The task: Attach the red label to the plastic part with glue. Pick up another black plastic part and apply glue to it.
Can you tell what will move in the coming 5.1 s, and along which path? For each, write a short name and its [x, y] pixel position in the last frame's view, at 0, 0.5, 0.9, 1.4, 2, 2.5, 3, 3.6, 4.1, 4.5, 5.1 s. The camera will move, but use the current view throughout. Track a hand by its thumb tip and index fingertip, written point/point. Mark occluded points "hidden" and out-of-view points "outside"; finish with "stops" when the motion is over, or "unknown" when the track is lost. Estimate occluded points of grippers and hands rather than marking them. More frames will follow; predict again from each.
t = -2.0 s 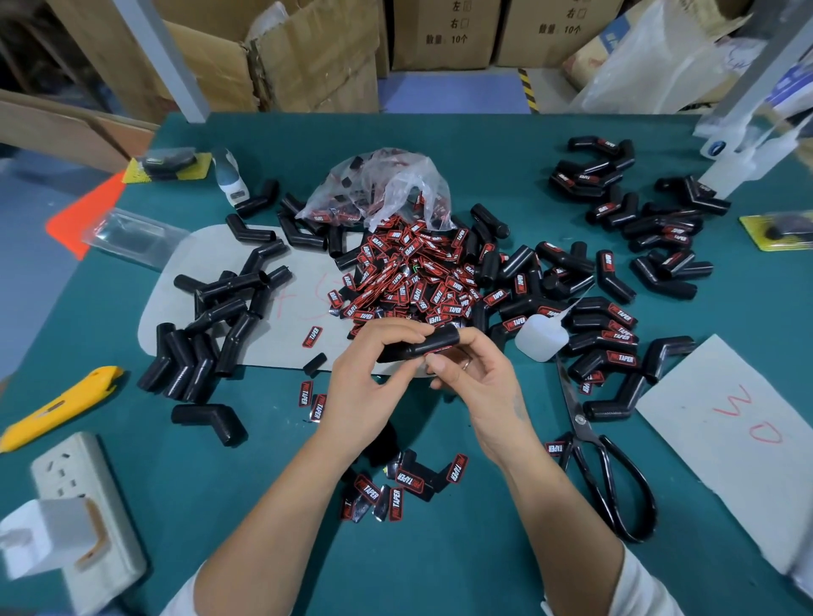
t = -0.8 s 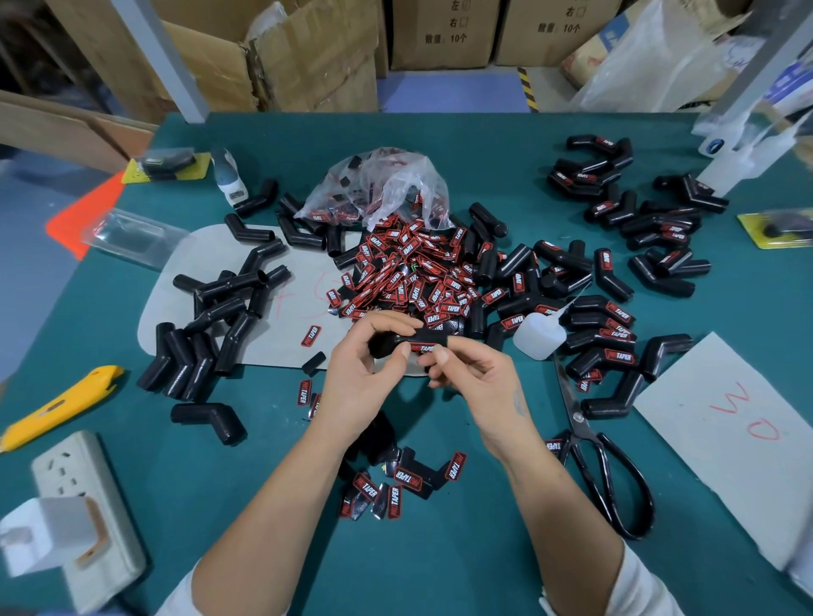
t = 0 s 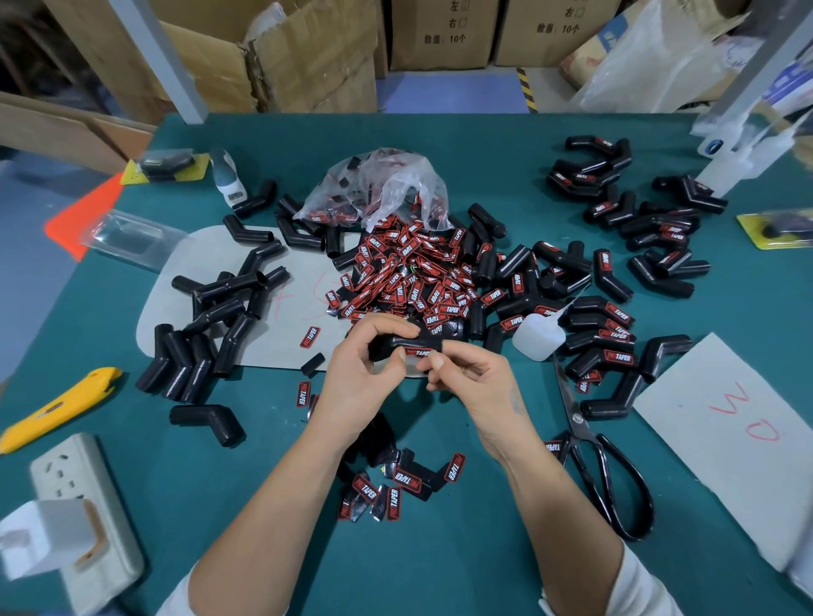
black plastic elbow with red label: [405, 344] [406, 344] [410, 347] [411, 345] [412, 346] [412, 329] [525, 274] stops
plain black plastic elbow: [217, 314] [217, 314] [217, 314] [217, 314] [217, 314] [217, 314] [217, 314] [227, 318] [334, 341] [423, 342] [417, 348]
left hand: [398, 353]/[414, 333] [398, 355]/[414, 335] [403, 358]/[420, 336] [395, 349]/[419, 333] [407, 346]/[422, 334] [395, 329]/[403, 297] [312, 320]/[311, 295] [241, 338]/[234, 311] [317, 306]/[329, 290] [410, 346]/[416, 317] [410, 354]/[417, 325]
right hand: [432, 352]/[418, 352] [427, 357]/[418, 358] [423, 364]/[409, 362] [427, 359]/[416, 372] [430, 348]/[420, 372] [439, 343]/[429, 338] [453, 339]/[441, 321] [430, 356]/[414, 342] [420, 356]/[412, 326] [437, 353]/[435, 337] [435, 354]/[449, 326]

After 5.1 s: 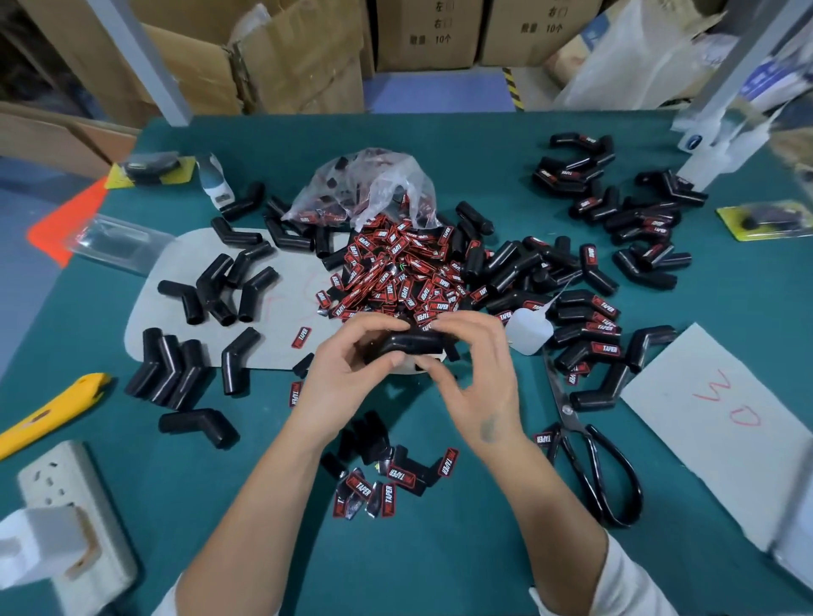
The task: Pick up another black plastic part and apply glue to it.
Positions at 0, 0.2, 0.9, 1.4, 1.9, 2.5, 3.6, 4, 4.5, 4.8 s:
plain black plastic elbow: [406, 343] [409, 336] [364, 328] [375, 313] [373, 318] [380, 314] stops
white glue bottle with needle tip: [528, 330] [528, 330] [491, 326] [529, 311] [527, 319] [515, 322] stops
left hand: [401, 351]/[407, 322] [402, 350]/[407, 318] [381, 329]/[387, 313] [386, 334]/[381, 295] [379, 330]/[376, 299] [373, 328]/[379, 298] [378, 330]/[381, 299] [379, 329]/[381, 298] stops
right hand: [425, 350]/[439, 322] [529, 317]/[583, 303] [481, 327]/[489, 298] [517, 315]/[530, 292] [524, 305]/[527, 297] [504, 316]/[510, 309] stops

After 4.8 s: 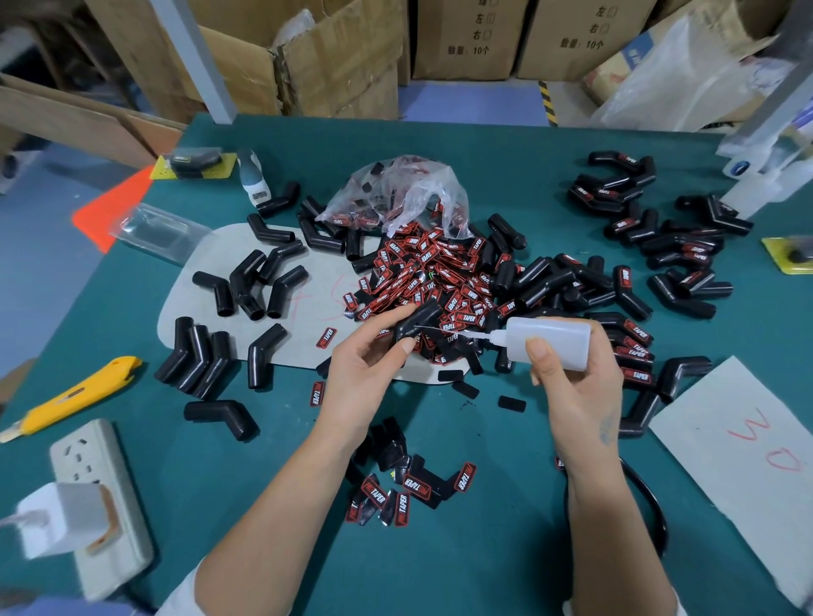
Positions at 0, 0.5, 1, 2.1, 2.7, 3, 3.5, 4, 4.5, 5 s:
white glue bottle with needle tip: [546, 343] [546, 343] [546, 343] [548, 344] [554, 343] [554, 342] [552, 342] [550, 343] [556, 342] [563, 341]
right hand: [536, 334]/[544, 324] [535, 335]/[542, 325] [535, 335]/[542, 324] [538, 336]/[546, 326] [541, 334]/[549, 325] [544, 335]/[551, 324] [541, 337]/[549, 325] [540, 336]/[549, 325] [545, 334]/[554, 325] [553, 331]/[562, 324]

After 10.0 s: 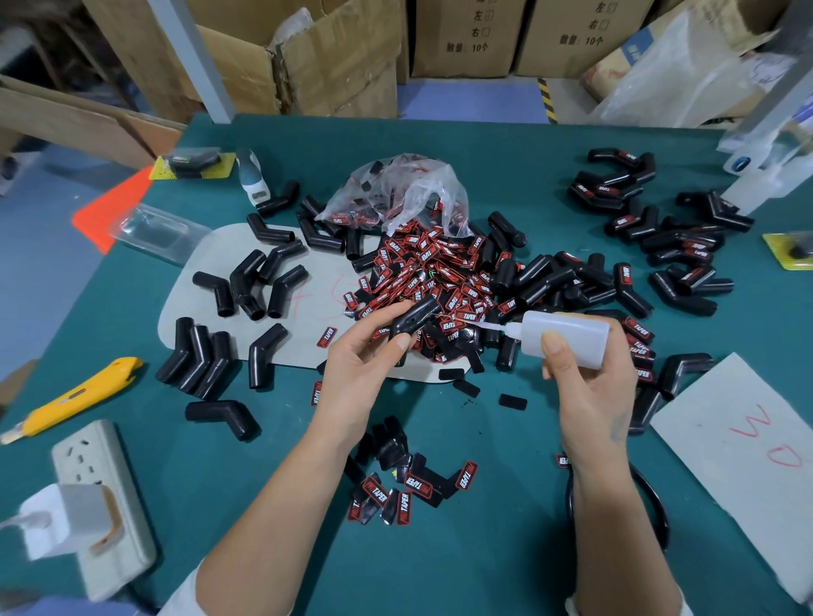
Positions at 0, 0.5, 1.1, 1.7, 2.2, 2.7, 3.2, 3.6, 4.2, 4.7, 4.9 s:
right hand: [553, 329]/[561, 321] [551, 331]/[560, 324] [549, 330]/[558, 322] [545, 331]/[555, 323] [547, 332]/[557, 323] [546, 333]/[553, 323] [545, 331]/[554, 322] [541, 333]/[547, 324] [544, 333]/[553, 322] [538, 336]/[545, 325] [538, 336]/[545, 325]

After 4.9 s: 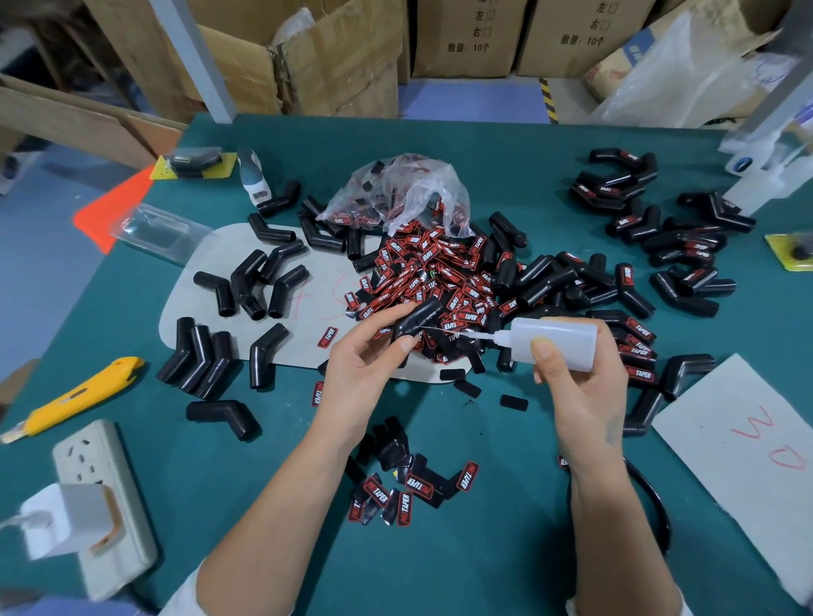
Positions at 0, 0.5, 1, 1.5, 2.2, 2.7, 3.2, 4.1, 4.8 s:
white glue bottle with needle tip: [553, 343] [558, 342] [558, 342] [562, 339] [570, 339] [575, 337] [564, 340] [561, 340] [569, 338]
right hand: [540, 337]/[547, 326] [545, 334]/[552, 323] [545, 334]/[553, 324] [553, 329]/[558, 321] [561, 325]/[564, 320] [568, 325]/[570, 319] [557, 329]/[560, 323] [551, 330]/[556, 323] [559, 327]/[563, 321]

